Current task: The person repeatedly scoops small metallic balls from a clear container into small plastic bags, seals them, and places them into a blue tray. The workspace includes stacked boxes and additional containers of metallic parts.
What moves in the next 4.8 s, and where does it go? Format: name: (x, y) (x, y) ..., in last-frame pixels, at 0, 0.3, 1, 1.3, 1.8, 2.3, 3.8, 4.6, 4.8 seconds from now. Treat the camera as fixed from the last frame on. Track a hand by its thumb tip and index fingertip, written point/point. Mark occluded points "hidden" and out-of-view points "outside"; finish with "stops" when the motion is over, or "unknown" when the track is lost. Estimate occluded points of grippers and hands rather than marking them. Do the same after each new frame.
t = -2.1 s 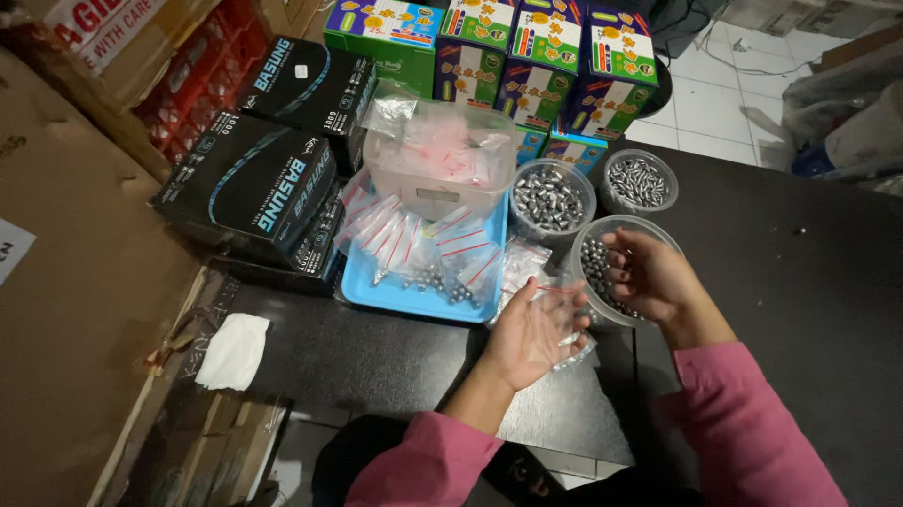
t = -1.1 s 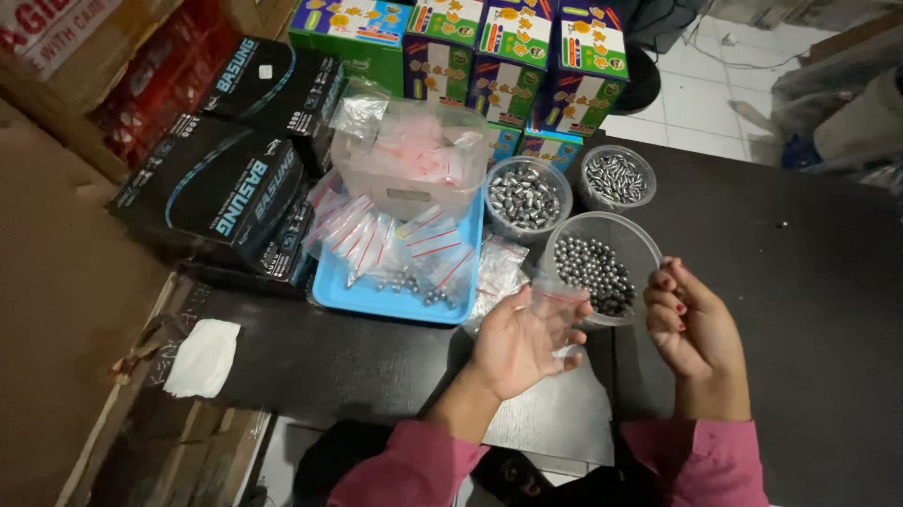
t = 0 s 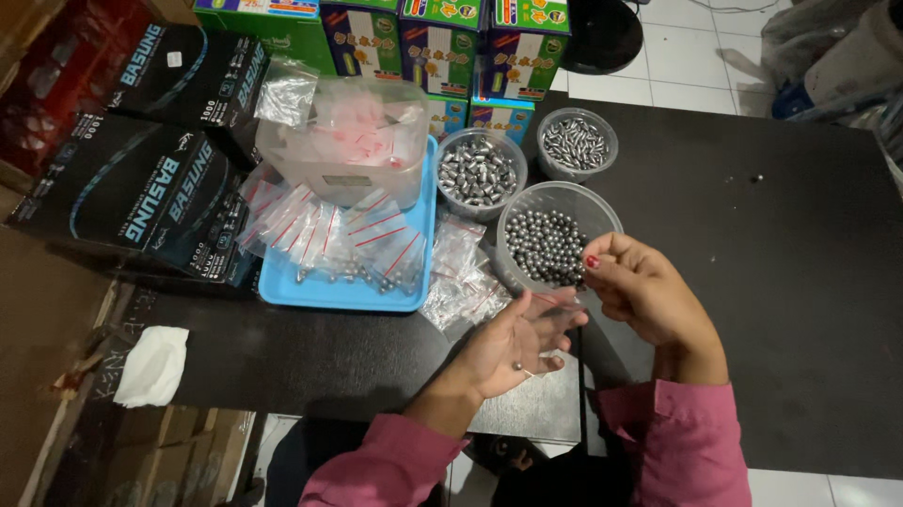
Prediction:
right hand: (588, 265)/(581, 259) (564, 284)/(557, 285) (587, 252)/(576, 265) (567, 282)/(553, 282) (555, 280)/(552, 278) (585, 258)/(581, 256) (557, 292)/(545, 277) (583, 272)/(570, 263) (555, 290)/(551, 286)

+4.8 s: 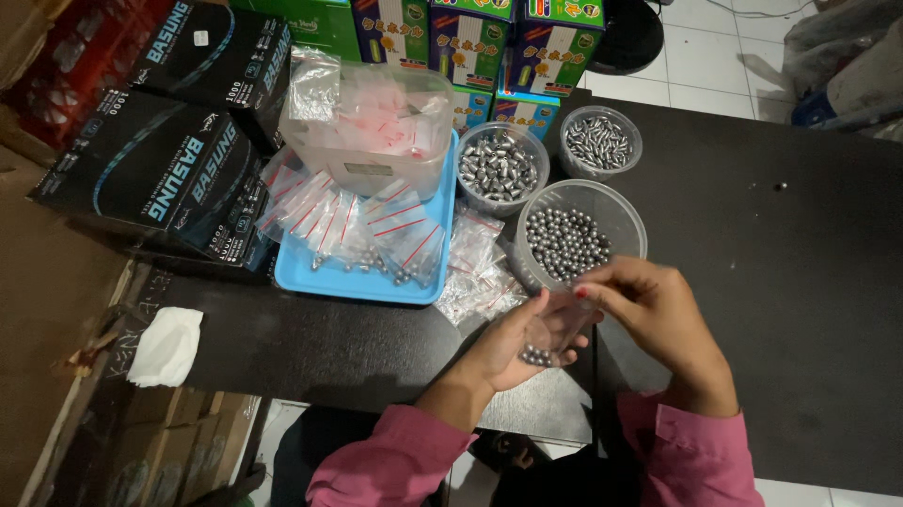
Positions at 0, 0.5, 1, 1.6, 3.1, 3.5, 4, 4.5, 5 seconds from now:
small clear zip bag with red stripe: (555, 327) (555, 327) (553, 327) (546, 323) (567, 321) (567, 325) (554, 319) (556, 307) (562, 299)
handful of small metal balls: (536, 355) (537, 354) (535, 352) (532, 349) (544, 322) (550, 338) (538, 328) (534, 304) (536, 308)
left hand: (545, 292)/(584, 297) (546, 289)/(577, 300) (542, 289)/(583, 296) (526, 281)/(574, 279) (553, 321)/(561, 306) (548, 318)/(550, 304) (540, 306)/(544, 297) (546, 315)/(545, 289) (543, 310)/(541, 282)
right hand: (576, 291)/(571, 287) (589, 280)/(572, 255) (629, 266)/(608, 226) (676, 226)/(591, 218) (599, 322)/(586, 315) (586, 325)/(580, 328) (572, 328)/(572, 330) (570, 321)/(562, 313) (591, 293)/(595, 287)

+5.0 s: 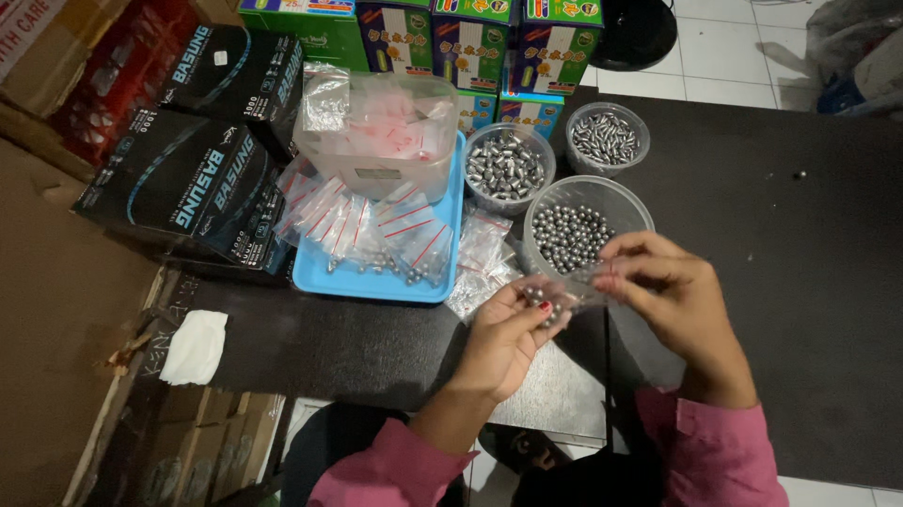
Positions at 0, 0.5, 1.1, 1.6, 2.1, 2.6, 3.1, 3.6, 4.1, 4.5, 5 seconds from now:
small clear zip bag with red stripe: (567, 294) (545, 267) (594, 287) (584, 291) (594, 284) (539, 311) (521, 327) (496, 333) (329, 304) (344, 274) (341, 262)
handful of small metal balls: (542, 304) (516, 287) (574, 322) (562, 328) (574, 319) hidden hidden hidden hidden (337, 306) (335, 287)
left hand: (549, 306)/(547, 279) (527, 291)/(515, 261) (585, 349)/(570, 297) (570, 330)/(561, 298) (572, 338)/(573, 307) (526, 299)/(526, 300) (538, 326)/(536, 326) (513, 342)/(523, 341) (371, 267)/(376, 278) (345, 243)/(344, 244) (366, 239)/(351, 232)
right hand: (595, 287)/(599, 281) (624, 247)/(596, 229) (619, 268)/(613, 277) (604, 276)/(600, 279) (622, 277)/(609, 277) (559, 305)/(550, 300) (554, 331)/(554, 324) (534, 348)/(549, 339) (540, 331)/(563, 324) (539, 320)/(546, 316) (506, 327)/(510, 309)

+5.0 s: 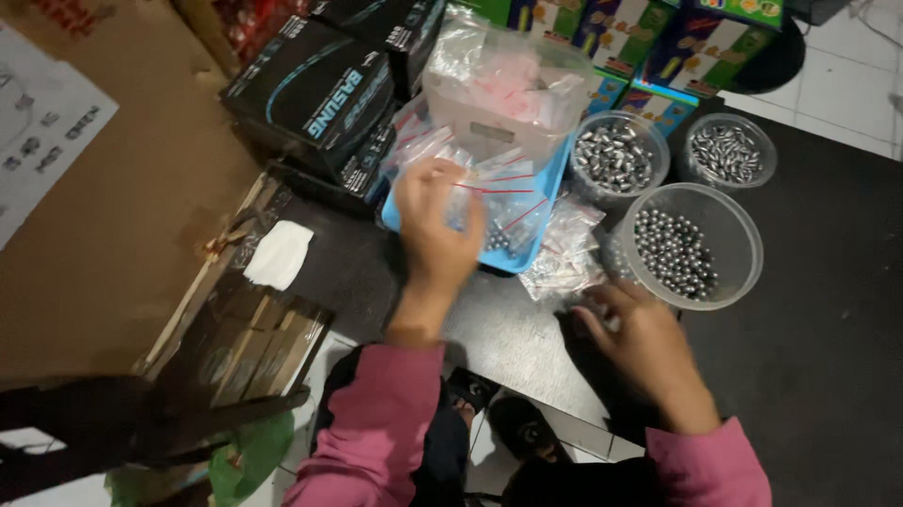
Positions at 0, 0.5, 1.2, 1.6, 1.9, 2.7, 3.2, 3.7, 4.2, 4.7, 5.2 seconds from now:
small clear zip bag with red stripe: hidden hidden hidden hidden hidden (584, 268) (518, 218) (593, 265) (610, 302) (615, 304) (627, 310)
pile of empty clear zip bags: (567, 256) (567, 256) (591, 281) (585, 293) (592, 288) (585, 301) (570, 265) (589, 235) stops
left hand: (474, 193)/(465, 182) (550, 254)/(546, 250) (580, 282)/(588, 274) (533, 271)/(560, 268) (561, 286)/(563, 288) (575, 251)/(575, 248) (506, 201)/(511, 199) (577, 237)/(581, 243) (642, 301)/(627, 297) (608, 304)/(605, 304) (639, 335)/(661, 271)
right hand: (581, 315)/(588, 299) (574, 341)/(577, 312) (558, 380)/(562, 340) (576, 378)/(580, 350) (598, 370)/(598, 353) (596, 347)/(591, 313) (567, 354)/(563, 305) (641, 287)/(623, 267) (614, 308)/(628, 301) (627, 309)/(637, 310) (638, 311)/(645, 309)

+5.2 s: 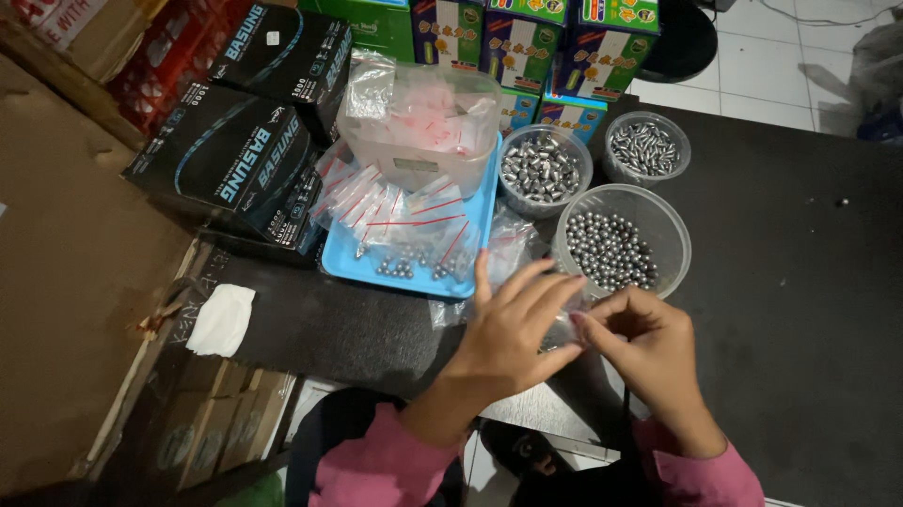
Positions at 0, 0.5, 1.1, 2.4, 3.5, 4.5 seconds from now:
small clear zip bag with red stripe: (564, 321) (541, 308) (525, 294) (563, 316) (574, 329) (575, 333)
handful of small metal balls: hidden hidden hidden (637, 261) (563, 369) (564, 369)
left hand: (579, 344)/(583, 280) (534, 281)/(556, 278) (514, 259)/(548, 252) (538, 273)/(592, 284) (552, 281)/(601, 291) (561, 288)/(601, 295)
right hand: (577, 320)/(583, 316) (608, 228)/(605, 224) (568, 261)/(563, 259) (630, 236)/(616, 239) (620, 266)/(598, 261) (626, 267)/(597, 260)

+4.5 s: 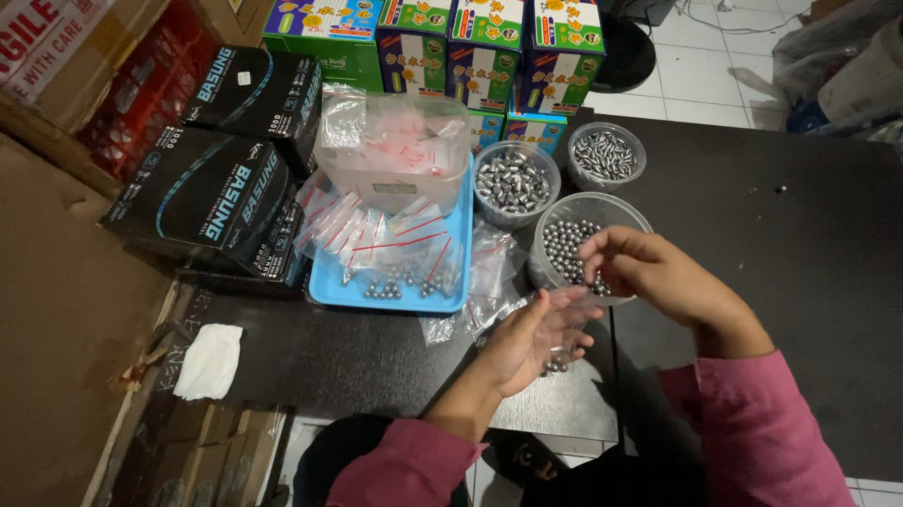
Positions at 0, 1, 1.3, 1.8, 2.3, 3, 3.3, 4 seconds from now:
small clear zip bag with red stripe: (562, 331) (560, 329) (561, 329) (555, 325) (583, 283) (606, 280) stops
handful of small metal balls: (556, 366) (556, 364) (557, 365) (551, 357) (570, 316) (586, 312) (589, 314) (594, 317)
left hand: (544, 290)/(582, 293) (540, 283)/(584, 293) (544, 288)/(584, 301) (528, 279)/(578, 280) (553, 300)/(580, 284) (591, 334)/(592, 300) (584, 319)/(589, 305) (594, 328)/(589, 311)
right hand: (601, 264)/(575, 260) (568, 275)/(543, 265) (570, 280)/(551, 271) (608, 244)/(585, 232) (599, 271)/(612, 285) (630, 264)/(642, 277) (636, 263)/(650, 283) (634, 263)/(640, 276)

